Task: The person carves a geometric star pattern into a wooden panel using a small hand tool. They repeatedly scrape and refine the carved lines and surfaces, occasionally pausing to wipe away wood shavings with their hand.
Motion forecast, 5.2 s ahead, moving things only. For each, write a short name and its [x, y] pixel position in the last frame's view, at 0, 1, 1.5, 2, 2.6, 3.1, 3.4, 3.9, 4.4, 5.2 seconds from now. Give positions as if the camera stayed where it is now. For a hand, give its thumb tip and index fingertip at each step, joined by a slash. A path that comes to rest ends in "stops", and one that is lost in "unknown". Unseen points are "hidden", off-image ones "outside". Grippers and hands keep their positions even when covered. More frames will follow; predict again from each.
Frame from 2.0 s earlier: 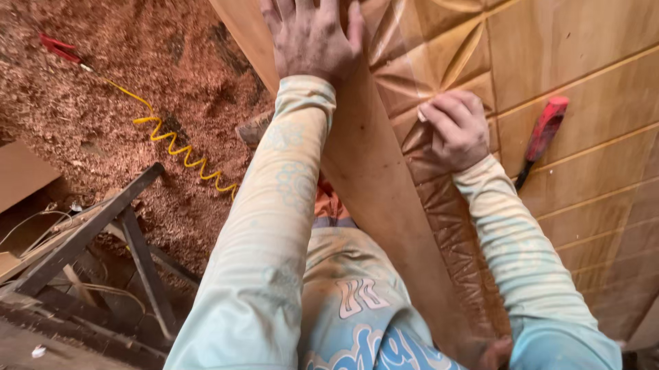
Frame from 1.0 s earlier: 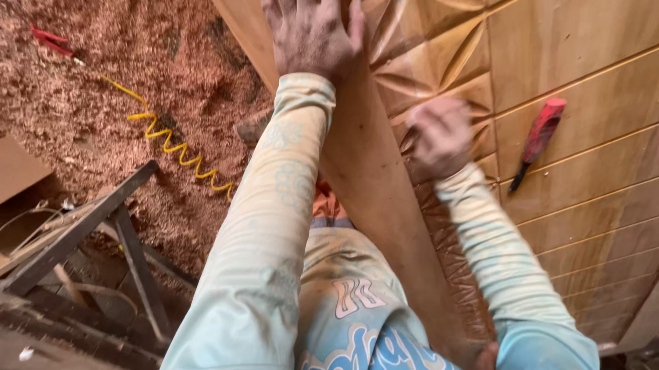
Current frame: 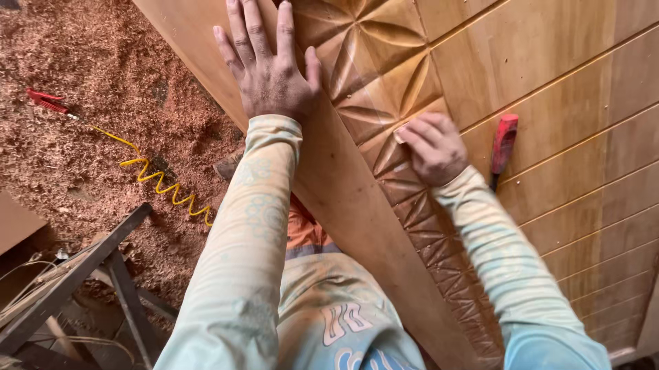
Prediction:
small folded piece of sandpaper: [398, 136] [443, 108] [432, 145] [418, 159] [416, 162] [444, 126] [444, 120] [442, 128] [451, 122] [449, 126]
red-handled chisel: [501, 152] [501, 152] [501, 152] [501, 152] [501, 152] [501, 152] [512, 153] [529, 221] stops
left hand: [308, 46]/outside [307, 45]/outside [376, 134]/[401, 96] [415, 156]/[414, 150] [423, 165]/[427, 149] [417, 140]/[447, 130] [414, 138]/[449, 119] [419, 136]/[448, 125] [420, 133]/[452, 119] [419, 140]/[462, 123]
right hand: [413, 124]/[410, 121] [414, 124]/[444, 103] [434, 144]/[432, 141] [441, 159]/[439, 154] [420, 156]/[413, 160] [453, 163]/[458, 159] [468, 168]/[506, 165] [470, 173]/[510, 167] [472, 173]/[509, 168] [475, 174]/[514, 171]

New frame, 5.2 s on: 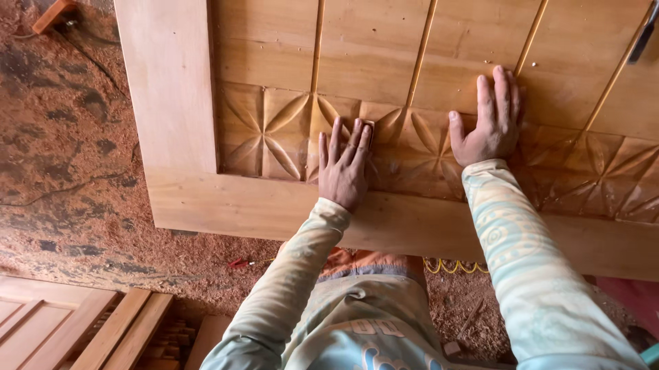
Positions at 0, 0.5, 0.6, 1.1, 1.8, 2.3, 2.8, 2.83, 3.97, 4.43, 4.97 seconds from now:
small folded piece of sandpaper: [368, 127] [370, 116] [368, 124] [375, 116] [375, 127] [381, 117] [364, 127] [365, 130] [398, 116] [369, 124] [379, 123]
left hand: [363, 154]/[368, 119] [362, 149]/[369, 117] [360, 153]/[368, 120] [363, 147]/[373, 115] [360, 152]/[377, 123] [355, 144]/[380, 115] [340, 143]/[369, 118] [341, 142]/[372, 118] [367, 143]/[395, 118] [343, 147]/[371, 121] [369, 147]/[380, 117]

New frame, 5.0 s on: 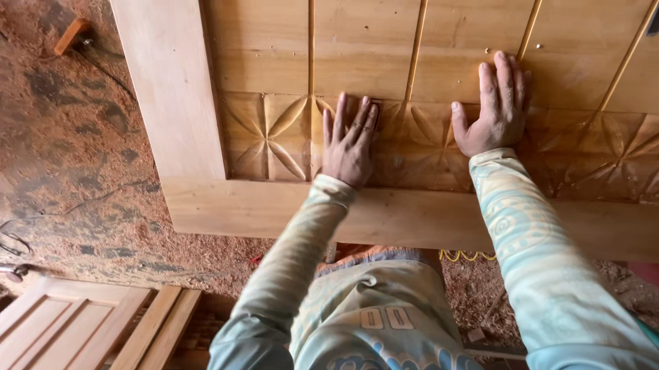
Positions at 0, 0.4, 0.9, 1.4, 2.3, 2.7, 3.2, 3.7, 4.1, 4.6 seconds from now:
small folded piece of sandpaper: [375, 111] [379, 113] [361, 110] [356, 111] [375, 121] [381, 103] [383, 106] [410, 113] [413, 118] [403, 131]
left hand: [367, 136]/[375, 105] [371, 152]/[375, 114] [364, 145]/[356, 115] [368, 145]/[358, 112] [362, 147]/[375, 112] [358, 126]/[382, 99] [362, 134]/[383, 105] [397, 141]/[409, 111] [408, 141]/[413, 110] [285, 65]/[251, 32]

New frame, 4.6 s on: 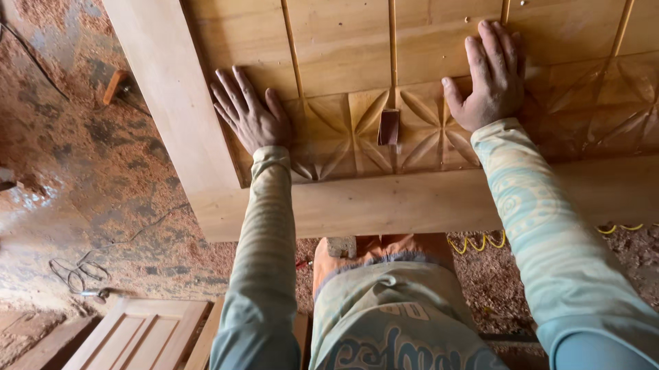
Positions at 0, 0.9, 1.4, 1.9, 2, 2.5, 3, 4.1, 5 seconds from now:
small folded piece of sandpaper: [388, 127] [391, 114] [385, 108] [385, 121] [387, 109] [395, 113] [389, 118] [395, 95] [394, 110]
left hand: [267, 88]/[232, 66] [270, 101]/[231, 81] [266, 101]/[228, 83] [269, 100]/[229, 82] [268, 101]/[229, 82] [268, 101]/[229, 82] [270, 99]/[231, 80] [274, 94]/[237, 73] [275, 88]/[236, 68]
right hand: [448, 83]/[469, 43] [387, 140]/[390, 118] [376, 132]/[385, 110] [381, 138]/[388, 114] [378, 133]/[387, 110] [393, 124]/[398, 112] [378, 141]/[387, 120] [357, 145]/[396, 105] [355, 148]/[396, 107]

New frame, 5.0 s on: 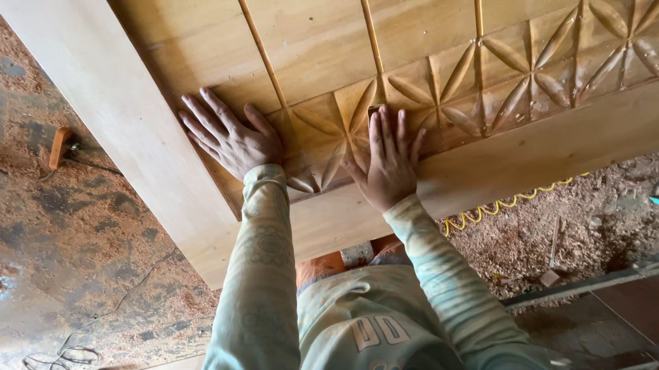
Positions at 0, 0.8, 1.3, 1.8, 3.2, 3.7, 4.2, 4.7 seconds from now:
small folded piece of sandpaper: [375, 112] [373, 87] [373, 114] [376, 80] [377, 79] [381, 108] [377, 77] [381, 112]
left hand: [245, 104]/[199, 88] [243, 105]/[196, 88] [244, 103]/[197, 85] [244, 98]/[198, 80] [248, 95]/[204, 77] [247, 92]/[201, 74] stops
right hand: [339, 156]/[377, 108] [335, 145]/[377, 95] [335, 159]/[375, 110] [334, 142]/[379, 89] [346, 135]/[379, 85] [347, 150]/[380, 98] [345, 135]/[378, 87] [350, 154]/[381, 106]

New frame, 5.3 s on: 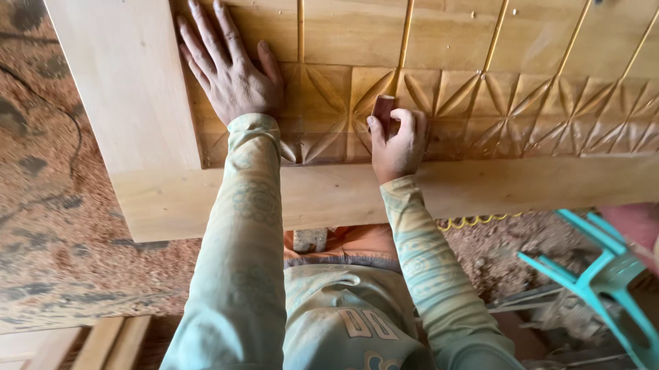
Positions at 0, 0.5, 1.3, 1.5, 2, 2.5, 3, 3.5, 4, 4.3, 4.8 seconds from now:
small folded piece of sandpaper: [383, 109] [383, 116] [373, 84] [370, 87] [368, 99] [356, 91] [348, 88] [338, 100] [346, 100] [348, 103] [352, 97]
left hand: [261, 43]/[213, 3] [252, 60]/[221, 47] [251, 127]/[216, 107] [251, 130]/[215, 107] [255, 133]/[224, 112] unknown
right hand: [376, 120]/[396, 115] [379, 113]/[386, 100] [369, 94]/[385, 73] [365, 99]/[379, 78] [366, 106]/[376, 85] [352, 97]/[362, 78] [348, 98]/[355, 77] [339, 110]/[348, 98] [342, 105]/[351, 99] [345, 105]/[355, 100] [342, 98]/[353, 95]

